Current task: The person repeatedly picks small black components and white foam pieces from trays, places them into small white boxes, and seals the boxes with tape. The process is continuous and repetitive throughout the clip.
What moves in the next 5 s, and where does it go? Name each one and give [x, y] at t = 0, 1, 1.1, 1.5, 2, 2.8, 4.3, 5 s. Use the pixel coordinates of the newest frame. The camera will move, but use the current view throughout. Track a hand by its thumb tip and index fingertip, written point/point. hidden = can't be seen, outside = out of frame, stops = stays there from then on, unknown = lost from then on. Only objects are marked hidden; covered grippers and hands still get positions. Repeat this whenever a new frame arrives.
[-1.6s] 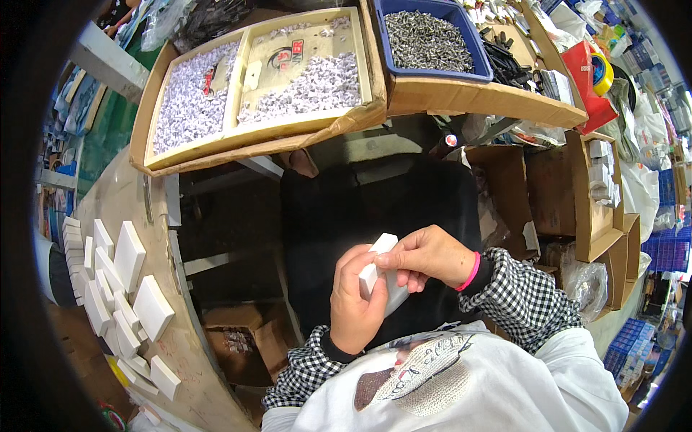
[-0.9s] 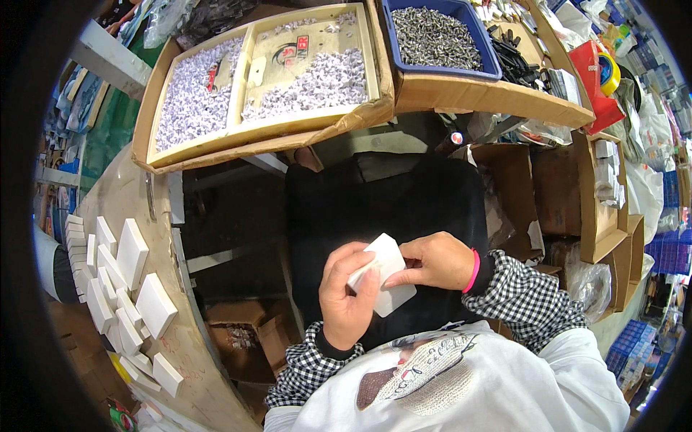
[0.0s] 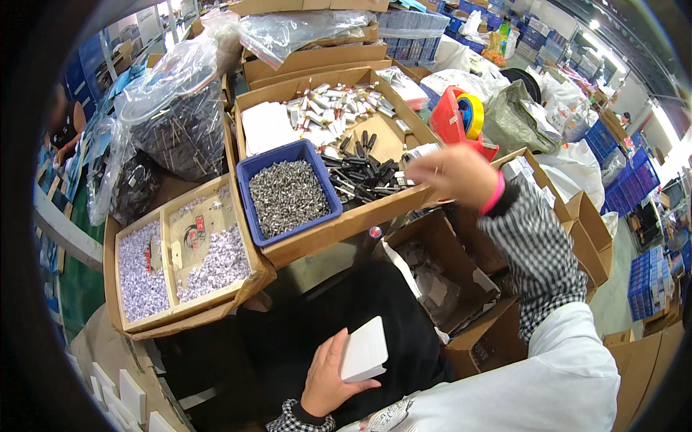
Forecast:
small white cardboard box: [364, 351] [353, 344] [347, 342] [338, 337] [323, 340] [324, 375] [339, 380] [325, 374]
small printed paper leaflet: [423, 154] [397, 116] [388, 118] [384, 114] [379, 109] [297, 355] [310, 362] hidden
left hand: [384, 384]/[347, 331] [369, 368]/[338, 327] [364, 366]/[333, 326] [354, 359]/[324, 324] [340, 362]/[320, 328] [286, 387]/[343, 354] [301, 381]/[356, 362] [289, 381]/[337, 353]
right hand: [414, 185]/[409, 182] [400, 110]/[392, 106] [389, 110]/[384, 110] [372, 115]/[365, 118] [371, 101]/[370, 94] [293, 336]/[280, 325] [322, 348]/[293, 343] [318, 344]/[299, 331]

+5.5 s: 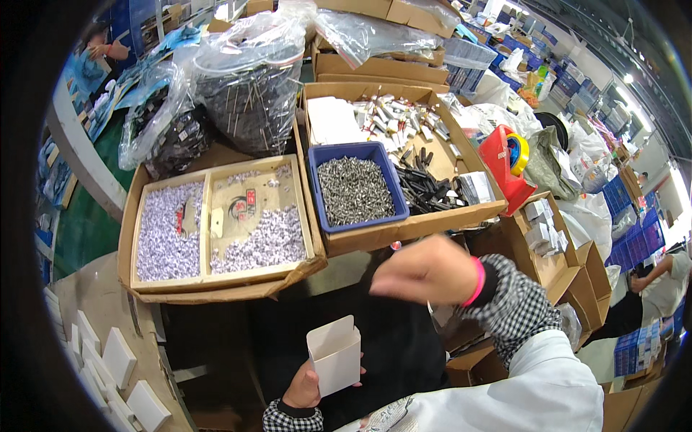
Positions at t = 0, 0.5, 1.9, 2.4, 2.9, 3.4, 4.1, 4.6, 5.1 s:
small white cardboard box: [336, 361] [335, 352] [347, 373] [345, 365] [332, 353] [319, 351] [303, 345] [299, 332] [305, 326]
slim black component: hidden hidden [352, 378] [342, 369] [331, 360] [318, 358] [305, 352] hidden hidden
left hand: [309, 369]/[348, 341] [312, 360]/[344, 335] [348, 413]/[347, 347] [345, 402]/[344, 342] [323, 391]/[332, 336] [308, 384]/[318, 338] [295, 377]/[304, 334] [292, 366]/[296, 323] [308, 352]/[304, 326]
right hand: [384, 286]/[382, 280] [416, 177]/[420, 178] [376, 381]/[361, 374] [359, 362]/[349, 336] [326, 290]/[324, 283] [282, 177]/[288, 170] [209, 194]/[208, 190] [216, 188]/[225, 180] [225, 174]/[228, 171]

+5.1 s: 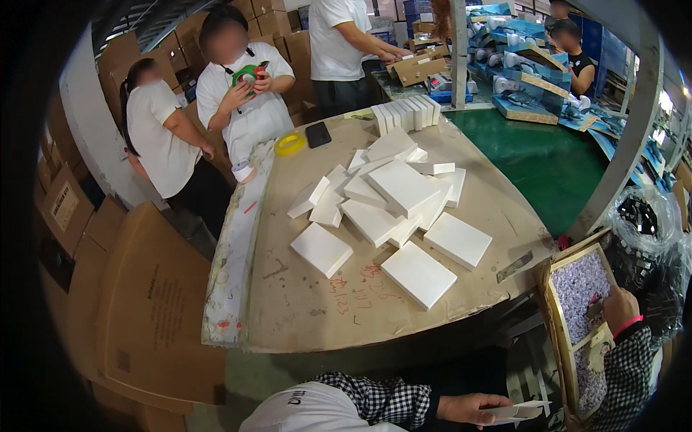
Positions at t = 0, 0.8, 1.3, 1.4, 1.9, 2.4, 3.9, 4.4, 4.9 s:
small white cardboard box: [512, 414] [508, 417] outside outside outside outside outside outside outside
left hand: [490, 420]/[508, 411] [501, 413]/[520, 410] outside outside outside outside outside/[495, 425] outside outside
right hand: [610, 300]/[612, 301] [545, 418]/[549, 402] outside outside unknown

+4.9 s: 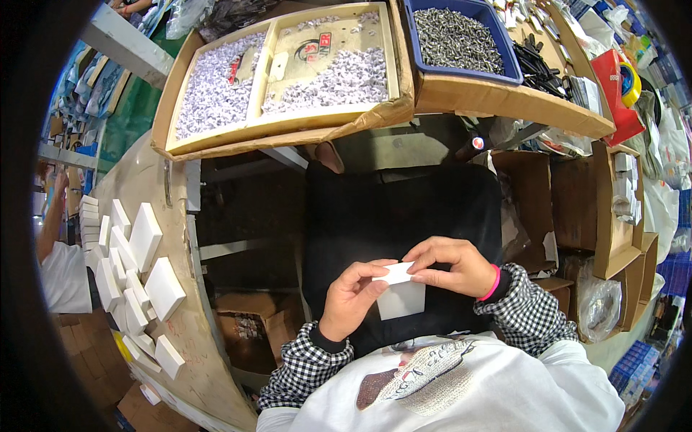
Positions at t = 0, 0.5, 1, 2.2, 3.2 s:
left hand: [388, 289]/[389, 271] [421, 294]/[393, 241] [430, 298]/[384, 240] [387, 288]/[388, 280] [387, 267]/[386, 257]
right hand: [419, 280]/[412, 269] [415, 283]/[406, 268] [417, 283]/[404, 266] [416, 286]/[407, 273] [639, 115]/[633, 113]

